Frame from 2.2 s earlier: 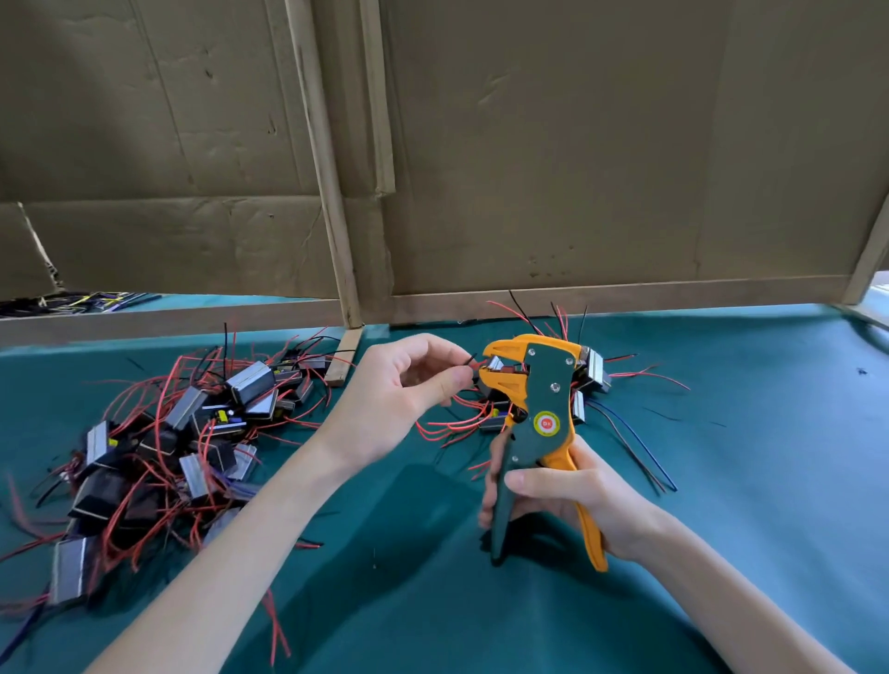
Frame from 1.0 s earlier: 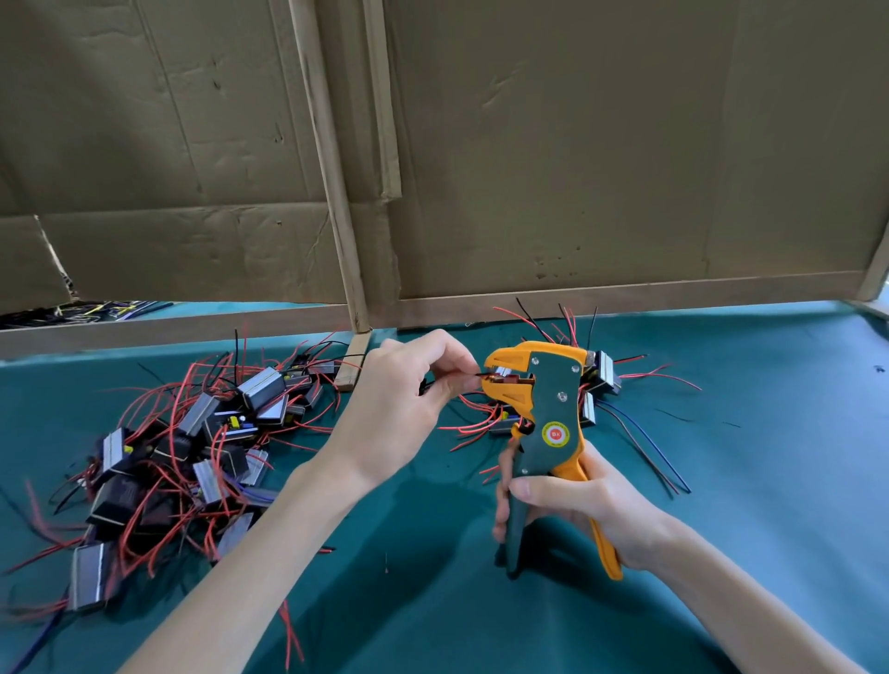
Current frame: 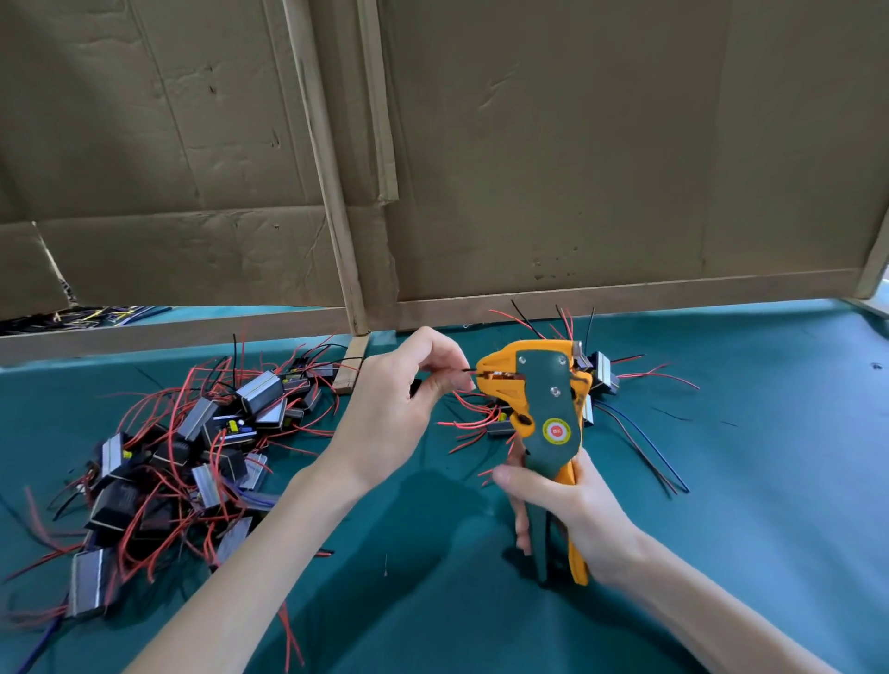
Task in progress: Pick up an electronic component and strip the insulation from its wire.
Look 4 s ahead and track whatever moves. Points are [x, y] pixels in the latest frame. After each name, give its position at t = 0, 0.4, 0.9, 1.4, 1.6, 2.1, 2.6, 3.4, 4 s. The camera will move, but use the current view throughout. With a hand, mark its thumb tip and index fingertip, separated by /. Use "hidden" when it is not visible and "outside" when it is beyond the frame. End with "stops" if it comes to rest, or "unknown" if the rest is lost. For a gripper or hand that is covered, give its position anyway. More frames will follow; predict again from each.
green and orange wire stripper: [553, 435] [542, 444] [541, 446] [540, 441] [594, 398] [626, 369] [571, 384] [578, 389] [575, 391]
small grey wired component: hidden hidden hidden hidden hidden hidden hidden [394, 361] [384, 444]
left hand: [466, 372]/[464, 370] [465, 380]/[474, 377] [466, 380]/[471, 380] [462, 382]/[463, 381] [467, 355]/[466, 358] [558, 373]/[562, 350] [258, 369]/[232, 372] [406, 377]/[393, 340] [389, 399]/[366, 399]
right hand: [498, 481]/[510, 481] [494, 493]/[488, 483] [493, 487]/[491, 484] [493, 491]/[487, 481] [538, 445]/[515, 435] [612, 357]/[560, 384] [568, 379]/[515, 400] [575, 381]/[518, 405] [571, 385]/[516, 409]

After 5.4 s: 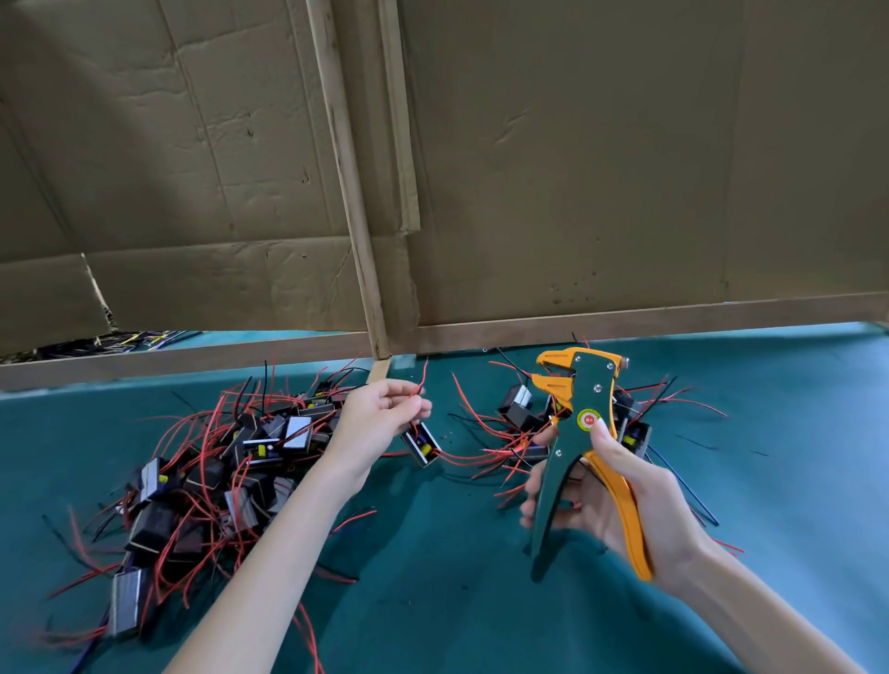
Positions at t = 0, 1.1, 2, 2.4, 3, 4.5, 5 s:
green and orange wire stripper: [586, 425] [595, 422] [575, 453] [579, 461] [597, 435] [569, 470] [571, 478]
small grey wired component: [422, 442] [414, 442] [452, 465] [453, 466] [444, 467] [434, 454] [435, 458]
left hand: [417, 402]/[421, 395] [458, 361]/[465, 381] [494, 384]/[499, 397] [496, 386]/[503, 399] [459, 371]/[491, 401] [486, 406]/[497, 454] [489, 413]/[484, 458]
right hand: [582, 420]/[527, 446] [594, 416]/[533, 439] [537, 514]/[517, 492] [520, 526]/[529, 514] [540, 485]/[522, 474] [528, 534]/[515, 524] [511, 537]/[528, 537]

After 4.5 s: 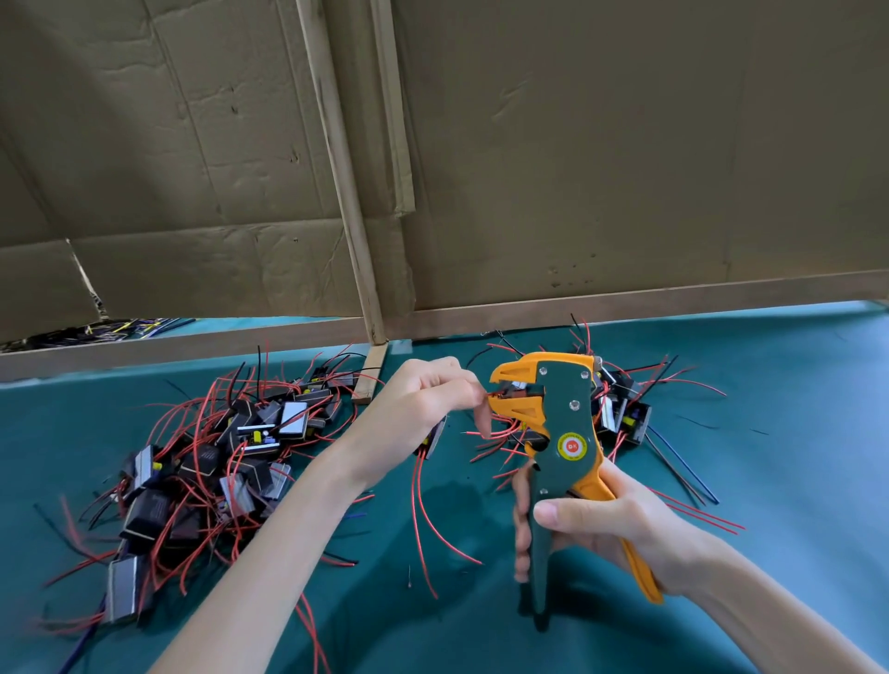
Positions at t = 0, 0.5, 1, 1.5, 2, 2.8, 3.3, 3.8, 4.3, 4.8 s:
green and orange wire stripper: [569, 450] [572, 459] [604, 415] [673, 377] [628, 394] [609, 405] stops
small grey wired component: [432, 436] [433, 441] [427, 431] [493, 415] [551, 401] stops
small grey wired component: hidden hidden hidden hidden hidden [326, 392] [356, 346] [370, 326] [428, 396] [431, 487]
small grey wired component: hidden hidden hidden hidden hidden [290, 470] [331, 443] [401, 457] [407, 445] hidden
left hand: [485, 387]/[496, 435] [488, 395]/[483, 440] [463, 352]/[481, 381] [594, 336]/[616, 329] [342, 344]/[348, 346] [349, 393]/[328, 376] [368, 356]/[357, 295] [373, 319]/[348, 290] [430, 412]/[442, 345] [462, 453]/[440, 426]
right hand: [528, 515]/[515, 505] [511, 518]/[529, 518] [551, 472]/[520, 450] [632, 418]/[596, 399] [584, 448]/[554, 428] [568, 458]/[539, 441] stops

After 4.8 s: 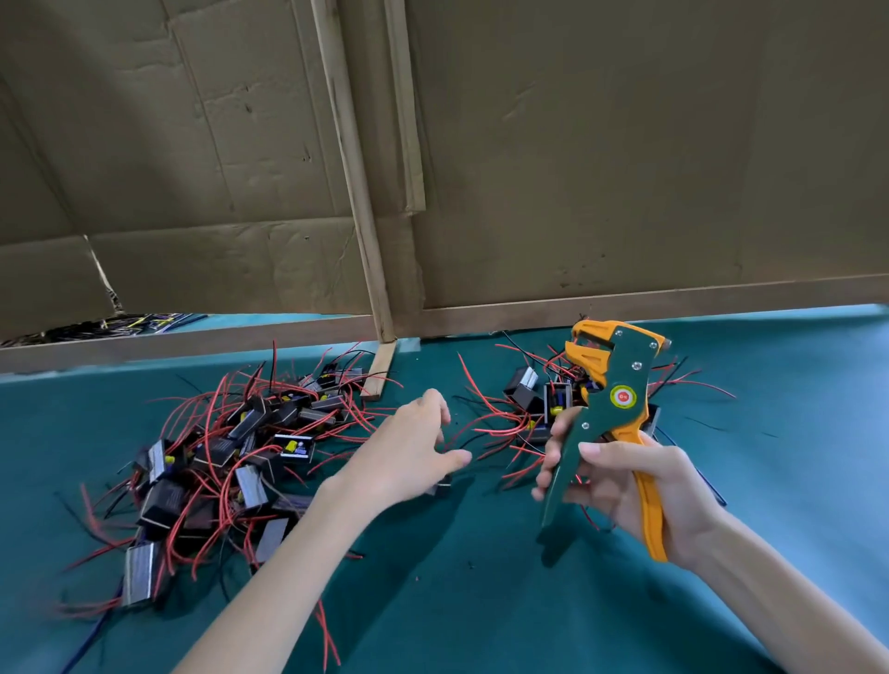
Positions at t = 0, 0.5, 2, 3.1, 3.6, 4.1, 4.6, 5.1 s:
green and orange wire stripper: [621, 403] [611, 410] [585, 445] [579, 443] [578, 448] [578, 455] [591, 442] [660, 391]
small grey wired component: [439, 484] [447, 438] [444, 447] hidden hidden hidden [429, 475] [481, 383]
left hand: [470, 450]/[448, 423] [451, 392]/[469, 388] [510, 380]/[501, 394] [484, 382]/[473, 412] [496, 389]/[504, 417] [462, 402]/[482, 424] [484, 395]/[498, 419] [483, 290]/[504, 288]
right hand: [573, 454]/[544, 437] [566, 468]/[541, 450] [540, 506]/[530, 494] [531, 501]/[520, 493] [533, 509]/[520, 501] [532, 507]/[535, 509] [530, 494]/[552, 501] [599, 430]/[577, 416]

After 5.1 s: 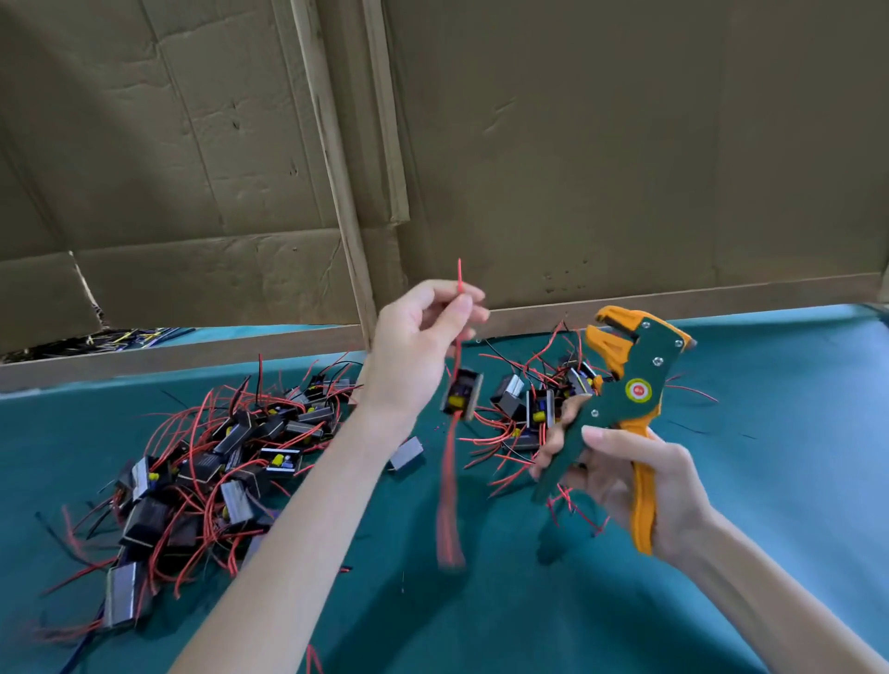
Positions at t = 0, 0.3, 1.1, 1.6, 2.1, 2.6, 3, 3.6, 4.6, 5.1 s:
green and orange wire stripper: [635, 397] [648, 391] [677, 378] [667, 382] [616, 405] [612, 406] [612, 406] [602, 411] [574, 444] [573, 451]
small grey wired component: [463, 393] [547, 395] hidden hidden hidden hidden hidden hidden hidden hidden
small grey wired component: [406, 454] [406, 454] [406, 454] [408, 457] [410, 460] [460, 467] [468, 449] [440, 449] [433, 468] [422, 465]
left hand: [462, 302]/[482, 300] [540, 320]/[544, 315] [559, 443]/[482, 364] [534, 436]/[545, 357] [405, 478]/[395, 460] [421, 452]/[456, 455] [465, 410]/[464, 409] [456, 378]/[468, 379] [503, 378]/[503, 396] [502, 384]/[499, 401]
right hand: [578, 438]/[557, 424] [588, 430]/[569, 414] [612, 412]/[594, 397] [610, 411]/[594, 397] [564, 451]/[544, 433] [562, 452]/[544, 435] [562, 452]/[542, 437] [557, 462]/[536, 446] [537, 503]/[519, 484] [527, 497]/[528, 495]

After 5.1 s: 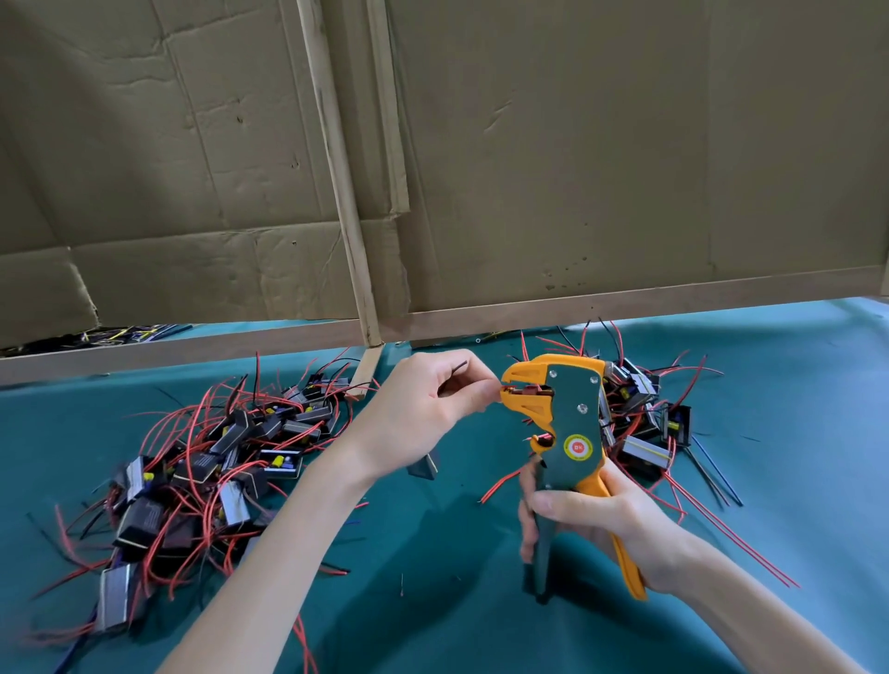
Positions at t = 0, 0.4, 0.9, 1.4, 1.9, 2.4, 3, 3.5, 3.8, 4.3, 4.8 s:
green and orange wire stripper: [575, 452] [583, 448] [586, 431] [570, 437] [567, 449] [568, 458] [548, 449] [550, 441] [547, 444] [542, 446] [539, 447]
small grey wired component: [422, 466] [448, 462] [450, 474] [447, 462] [451, 459] [444, 460] [429, 472] [584, 288] [654, 354] [674, 434] [674, 434]
left hand: [503, 383]/[500, 401] [478, 367]/[484, 374] [470, 366]/[464, 403] [471, 368]/[482, 408] [495, 370]/[497, 417] [494, 379]/[483, 425] [475, 400]/[476, 427] [569, 166]/[616, 179] [613, 296]/[624, 280] [298, 396]/[315, 390] [324, 401]/[310, 391]
right hand: [527, 499]/[529, 496] [526, 496]/[534, 493] [529, 482]/[517, 472] [524, 491]/[509, 482] [525, 504]/[507, 493] [516, 498]/[523, 505] [508, 500]/[491, 491] [536, 433]/[508, 482] [540, 429]/[495, 479] [536, 430]/[502, 480] [533, 435]/[502, 489]

